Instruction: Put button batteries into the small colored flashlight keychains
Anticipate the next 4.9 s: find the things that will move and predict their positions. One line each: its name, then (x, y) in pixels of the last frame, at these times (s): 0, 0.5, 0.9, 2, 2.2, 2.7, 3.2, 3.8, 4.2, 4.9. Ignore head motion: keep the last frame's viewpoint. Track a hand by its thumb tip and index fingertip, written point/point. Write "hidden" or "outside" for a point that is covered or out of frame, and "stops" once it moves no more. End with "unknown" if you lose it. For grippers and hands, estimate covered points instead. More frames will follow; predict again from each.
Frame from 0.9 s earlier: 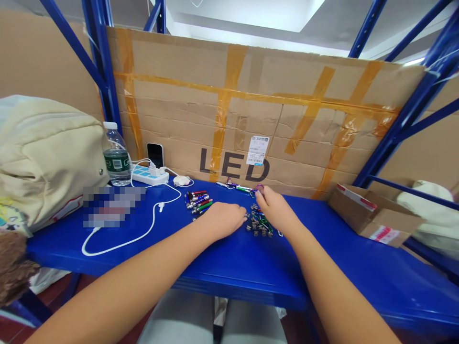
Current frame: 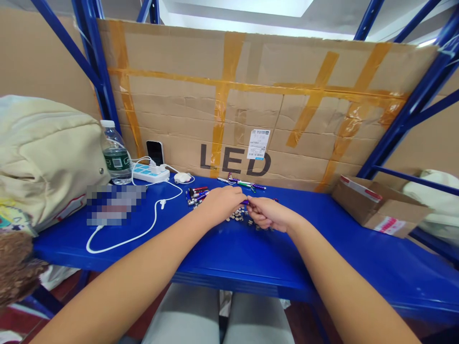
purple flashlight body: (244, 202) (249, 202) (246, 199) (240, 200) (233, 203) (229, 204) (230, 203) (228, 202) (222, 194) (210, 187)
left hand: (242, 204)/(241, 203) (244, 202)/(247, 198) (246, 204)/(237, 200) (241, 198)/(241, 206) (239, 202)/(239, 206) (235, 208)/(237, 208) (235, 206)/(237, 206) (233, 204)/(236, 204) (228, 194)/(230, 194) (213, 190)/(215, 185)
right hand: (245, 196)/(251, 210) (250, 199)/(259, 204) (249, 197)/(263, 205) (245, 198)/(250, 208) (253, 200)/(259, 208) (263, 207)/(267, 210) (258, 209)/(260, 211) (260, 208)/(260, 209) (256, 209)/(256, 210) (253, 211)/(254, 213)

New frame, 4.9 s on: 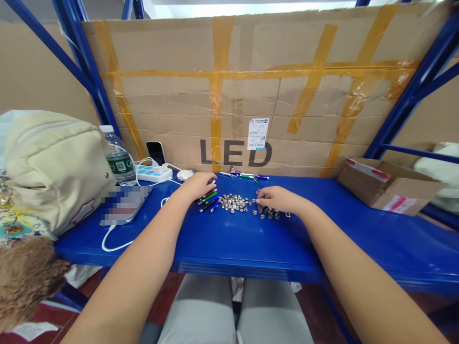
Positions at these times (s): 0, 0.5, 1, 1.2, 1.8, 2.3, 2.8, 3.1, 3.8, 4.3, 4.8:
silver flashlight body: (224, 174) (224, 174) (224, 174) (224, 174) (225, 172) (237, 173) (241, 185) (240, 187) stops
left hand: (215, 184)/(217, 179) (213, 185)/(211, 184) (192, 212)/(188, 210) (195, 193)/(196, 193) (216, 172)/(216, 173) (235, 174)/(234, 175) (245, 184)/(247, 188) (241, 187)/(244, 190) stops
right hand: (256, 202)/(258, 203) (256, 200)/(258, 201) (258, 198)/(259, 201) (258, 199)/(260, 201) (259, 195)/(259, 199) (264, 187)/(262, 188) (248, 189)/(249, 197) (247, 185)/(252, 200) (246, 189)/(252, 189) (246, 188)/(247, 191) (247, 190)/(249, 193)

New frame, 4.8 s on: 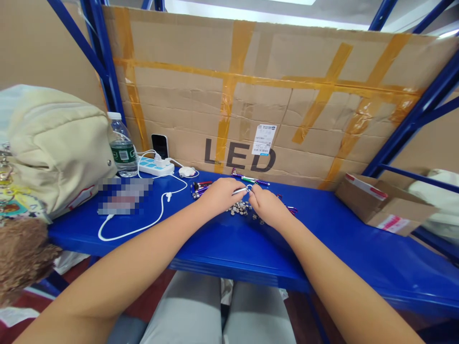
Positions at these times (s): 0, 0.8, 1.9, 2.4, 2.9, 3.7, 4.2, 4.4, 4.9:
silver flashlight body: (240, 191) (246, 204) (246, 195) (245, 192) (244, 192) (245, 194) (234, 201) stops
silver carabiner clip: (250, 188) (268, 182) hidden hidden hidden hidden hidden hidden hidden
left hand: (245, 192)/(247, 193) (247, 208)/(246, 206) (248, 198)/(249, 194) (250, 191)/(245, 201) (247, 194)/(249, 194) (248, 192)/(248, 201) (239, 203)/(243, 203) stops
right hand: (249, 193)/(250, 196) (267, 184)/(269, 192) (248, 190)/(255, 202) (249, 192)/(251, 199) (249, 189)/(256, 201) (250, 190)/(253, 200) (262, 195)/(273, 206) (262, 197)/(274, 206) (263, 200)/(268, 205)

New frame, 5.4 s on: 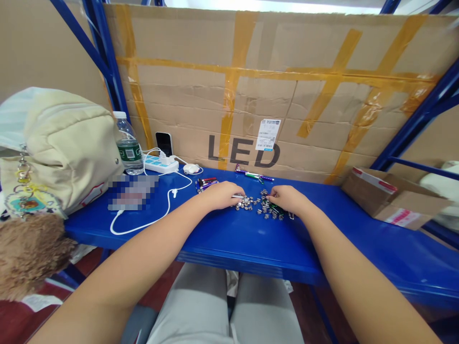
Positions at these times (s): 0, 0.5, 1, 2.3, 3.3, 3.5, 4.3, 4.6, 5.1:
silver flashlight body: (237, 197) (237, 197) (237, 197) (214, 177) (211, 182) (211, 182) hidden hidden hidden
green flashlight body: (252, 175) (252, 175) (252, 175) (252, 175) (262, 174) (264, 175) (259, 180) (254, 182) (250, 182)
left hand: (241, 199)/(245, 198) (241, 200)/(245, 198) (241, 200)/(244, 199) (217, 178)/(216, 178) (254, 180)/(255, 176) (257, 180)/(256, 175) (253, 183)/(257, 181) stops
right hand: (268, 196)/(272, 199) (268, 196)/(271, 198) (267, 198)/(269, 201) (269, 193)/(270, 196) (268, 191)/(268, 193) (268, 190)/(267, 192) (255, 188)/(256, 190) (250, 190)/(257, 196) (257, 186)/(262, 194)

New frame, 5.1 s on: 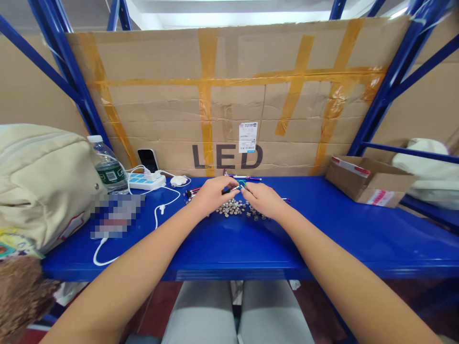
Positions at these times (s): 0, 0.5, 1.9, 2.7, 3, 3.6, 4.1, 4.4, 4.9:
green flashlight body: (230, 189) (231, 196) (241, 191) (235, 191) (233, 192) (223, 201) (212, 190) (204, 186) (203, 184)
green carabiner clip: (242, 184) (251, 175) hidden hidden hidden hidden hidden hidden hidden
left hand: (237, 191)/(238, 188) (239, 199)/(243, 196) (243, 194)/(242, 191) (240, 194)/(237, 195) (237, 193)/(239, 198) (228, 205)/(228, 203) (220, 193)/(219, 193) (210, 188)/(209, 189) (206, 184)/(207, 186)
right hand: (242, 191)/(248, 197) (250, 181)/(250, 187) (243, 187)/(247, 196) (239, 186)/(244, 196) (238, 189)/(245, 196) (257, 214)/(268, 219) (256, 215)/(267, 216) (256, 214)/(267, 215) (254, 209)/(267, 212)

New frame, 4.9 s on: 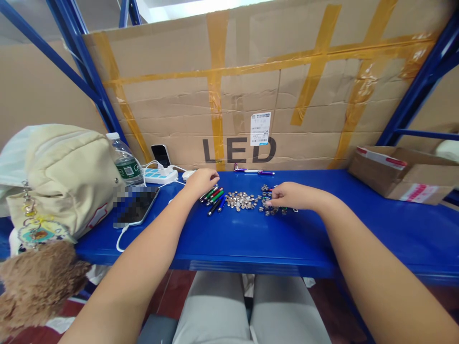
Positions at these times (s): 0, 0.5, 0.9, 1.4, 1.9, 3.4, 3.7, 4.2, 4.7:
silver flashlight keychain with clip: (251, 171) (251, 171) (255, 171) (255, 163) (244, 181) (247, 188) (249, 187) stops
left hand: (216, 179)/(217, 180) (250, 177)/(250, 173) (255, 175)/(252, 170) (253, 164)/(251, 165) (248, 182)/(248, 185) (249, 189)/(246, 182) (247, 185)/(245, 188) (249, 185)/(240, 188) (246, 186)/(246, 184)
right hand: (266, 204)/(280, 207) (264, 201)/(276, 205) (262, 200)/(269, 205) (267, 178)/(267, 170) (250, 186)/(250, 187) (250, 180)/(254, 191) (248, 183)/(254, 196) (248, 181)/(250, 191) (249, 178)/(256, 192)

